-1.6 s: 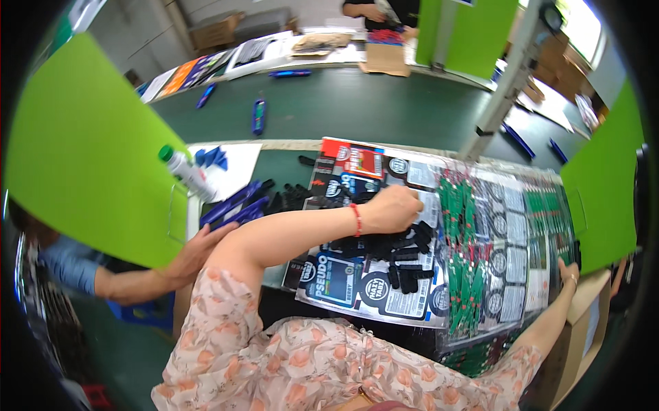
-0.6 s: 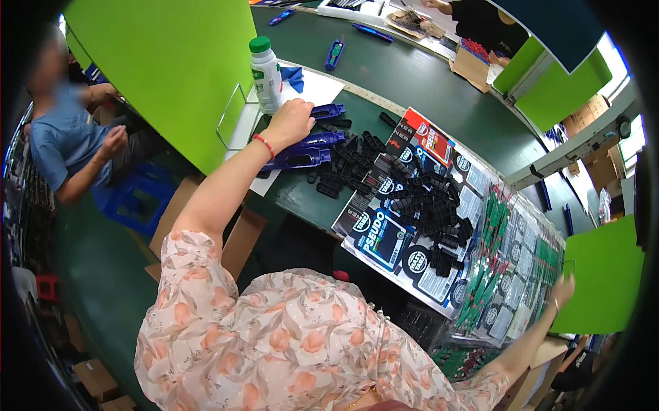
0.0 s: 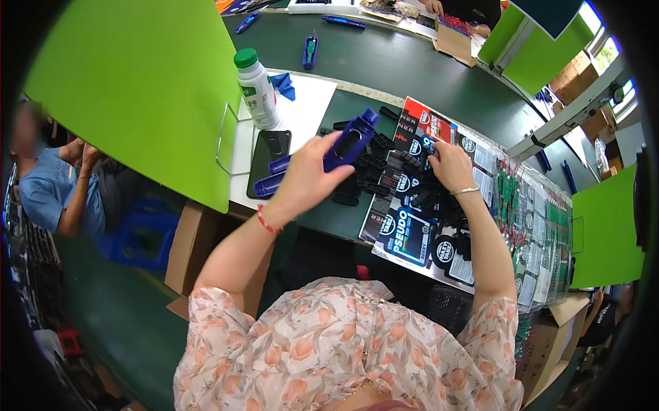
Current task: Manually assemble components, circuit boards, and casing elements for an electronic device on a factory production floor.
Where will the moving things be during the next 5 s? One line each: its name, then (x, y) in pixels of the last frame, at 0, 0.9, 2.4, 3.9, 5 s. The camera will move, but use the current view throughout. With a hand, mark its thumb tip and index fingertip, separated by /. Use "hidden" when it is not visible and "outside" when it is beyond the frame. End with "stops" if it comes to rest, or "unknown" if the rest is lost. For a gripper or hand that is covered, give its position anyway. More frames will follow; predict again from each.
blue plastic casing: (347, 145) (423, 208) (402, 195) (404, 197) (349, 53)
green circuit board with red wire: hidden (503, 187) (409, 202) (406, 188) (351, 51)
left hand: (349, 169)/(341, 133) (413, 209)/(414, 192) (386, 196)/(394, 177) (399, 208)/(396, 179) (343, 55)/(336, 47)
right hand: (434, 159)/(437, 152) (503, 186)/(509, 187) (414, 201)/(420, 189) (405, 188)/(405, 183) (470, 178)/(475, 177)

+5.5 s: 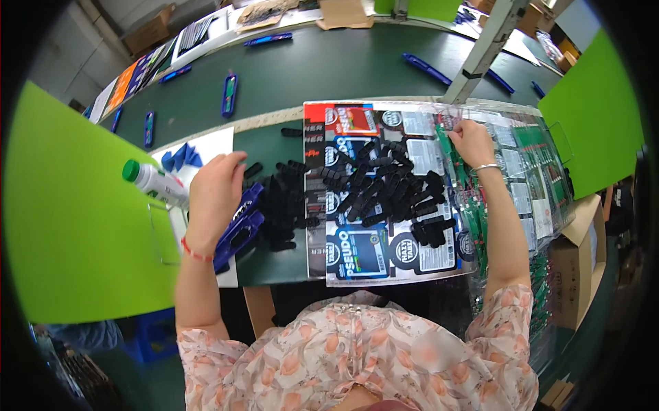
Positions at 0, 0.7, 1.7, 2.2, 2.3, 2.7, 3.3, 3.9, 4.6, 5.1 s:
blue plastic casing: (238, 239) (246, 230) (329, 218) (328, 216) (324, 218) (327, 209) (324, 210) (321, 209) (321, 216) (324, 218)
green circuit board with red wire: (449, 144) (455, 128) hidden hidden (343, 191) (353, 212) (335, 221) (331, 219) (327, 213) (325, 208)
left hand: (243, 167)/(244, 159) (239, 254)/(228, 230) (327, 245)/(311, 213) (316, 235)/(310, 210) (311, 232)/(308, 207) (304, 221)/(307, 197) (303, 223)/(306, 198) (299, 223)/(301, 198) (309, 231)/(303, 204) (318, 236)/(303, 207)
right hand: (454, 132)/(459, 132) (459, 119)/(463, 118) (327, 228)/(335, 216) (328, 224)/(336, 216) (336, 215)/(342, 209) (355, 215)/(364, 179) (333, 227)/(334, 202) (326, 230)/(327, 204) (324, 228)/(320, 195) (316, 218)/(319, 204)

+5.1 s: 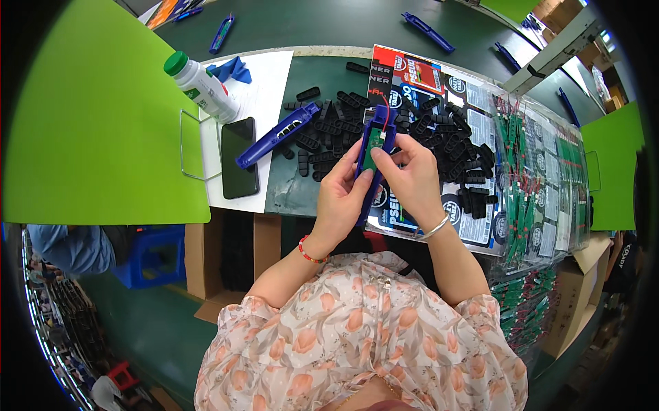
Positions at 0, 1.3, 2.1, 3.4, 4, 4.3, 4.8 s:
blue plastic casing: (373, 161) (310, 3) (272, 20) stops
blue plastic casing: (428, 32) (428, 32) (410, 27) (423, 169) (418, 167) (412, 167) (399, 168)
green circuit board with red wire: (372, 154) hidden (273, 18) stops
green circuit board with red wire: hidden hidden (513, 148) (420, 174) (412, 172) (405, 171) (395, 173)
left hand: (372, 173)/(362, 140) (315, 8)/(307, 1) (387, 28)/(373, 21) (393, 162)/(402, 138) (392, 166)/(401, 141) (386, 167)/(396, 144) (377, 171)/(386, 147)
right hand: (376, 153)/(381, 140) (467, 129)/(472, 125) (519, 143)/(523, 146) (434, 169)/(437, 155) (426, 165)/(427, 153) (419, 163)/(419, 158) (411, 164)/(410, 159)

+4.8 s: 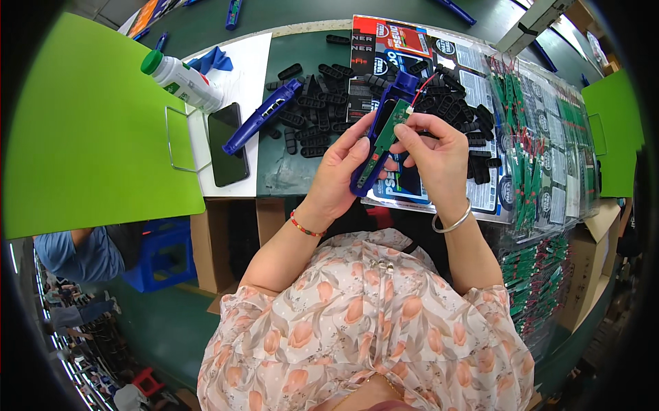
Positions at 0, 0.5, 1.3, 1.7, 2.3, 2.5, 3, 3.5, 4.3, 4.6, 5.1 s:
green circuit board with red wire: (384, 140) (378, 139) (373, 144) (370, 145) (374, 145) (376, 148) (378, 143) (379, 134) (374, 128) (369, 117) (373, 114)
left hand: (365, 139)/(373, 114) (361, 140)/(371, 115) (356, 140)/(380, 141) (356, 143)/(380, 141) (363, 143)/(380, 134) (366, 147)/(383, 137) (367, 143)/(381, 131) (359, 136)/(374, 123) (371, 144)/(374, 124) (371, 143)/(372, 123) (372, 136)/(369, 113)
right hand: (400, 128)/(399, 123) (394, 132)/(393, 126) (392, 137)/(392, 131) (392, 139)/(390, 133) (394, 135)/(393, 129) (396, 135)/(394, 129) (396, 134)/(395, 129) (391, 134)/(391, 128) (382, 132)/(381, 134) (382, 126)/(392, 108) (378, 115)/(376, 114)

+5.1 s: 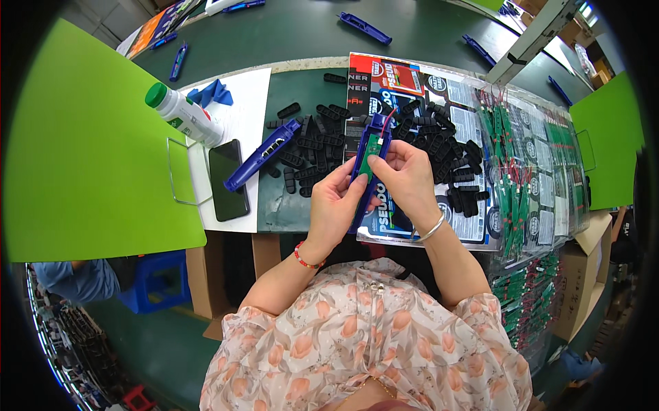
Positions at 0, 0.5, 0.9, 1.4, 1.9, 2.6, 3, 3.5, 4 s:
blue plastic casing: (368, 170) (377, 141) (292, 36) (287, 21) (211, 52) stops
blue plastic casing: (364, 28) (364, 28) (364, 28) (364, 28) (344, 15) (405, 113) (394, 161) (397, 170) (393, 166)
green circuit board with red wire: (369, 160) (379, 134) (293, 32) (287, 18) (211, 50) stops
green circuit board with red wire: hidden hidden hidden hidden (502, 132) (435, 130) (427, 153) (405, 174) (396, 176)
left hand: (367, 178)/(364, 155) (364, 156)/(367, 137) (283, 43)/(282, 41) (272, 32)/(258, 31) (333, 33)/(315, 24) (367, 121)/(372, 104) (365, 163)/(366, 141) (371, 181)/(378, 155) (369, 176)/(376, 152)
right hand: (372, 157)/(371, 155) (373, 139)/(373, 139) (428, 157)/(428, 141) (514, 133)/(516, 135) (509, 130)/(511, 129) (435, 118)/(437, 120) (429, 148)/(428, 142) (414, 173)/(416, 165) (403, 178)/(402, 169)

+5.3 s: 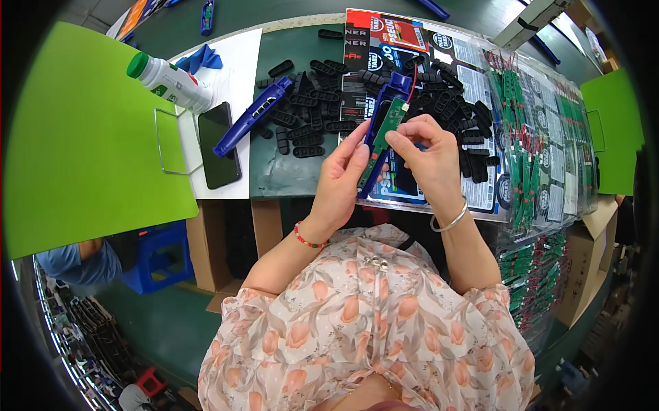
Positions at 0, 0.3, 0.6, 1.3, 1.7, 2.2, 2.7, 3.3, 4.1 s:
blue plastic casing: (379, 132) (374, 132) (383, 141) (383, 126) (382, 119) (376, 76) outside (262, 1) (262, 1)
blue plastic casing: (433, 8) (433, 8) (433, 8) (433, 8) (433, 8) (433, 8) (433, 8) outside (446, 32)
green circuit board with red wire: (383, 139) (379, 140) (376, 142) (384, 123) (384, 113) (380, 69) outside outside outside
green circuit board with red wire: hidden hidden hidden hidden hidden hidden hidden (515, 98) (487, 59)
left hand: (365, 145)/(369, 121) (355, 144)/(366, 123) (364, 152)/(370, 130) (378, 149)/(370, 121) (377, 133)/(374, 110) (371, 80)/(369, 64) outside outside (394, 52)/(391, 35)
right hand: (391, 139)/(396, 137) (388, 141)/(392, 139) (383, 144)/(387, 141) (382, 133)/(382, 127) (384, 119)/(380, 117) (417, 114)/(411, 106) (547, 134)/(544, 131) (517, 106)/(523, 106) (502, 56)/(502, 51)

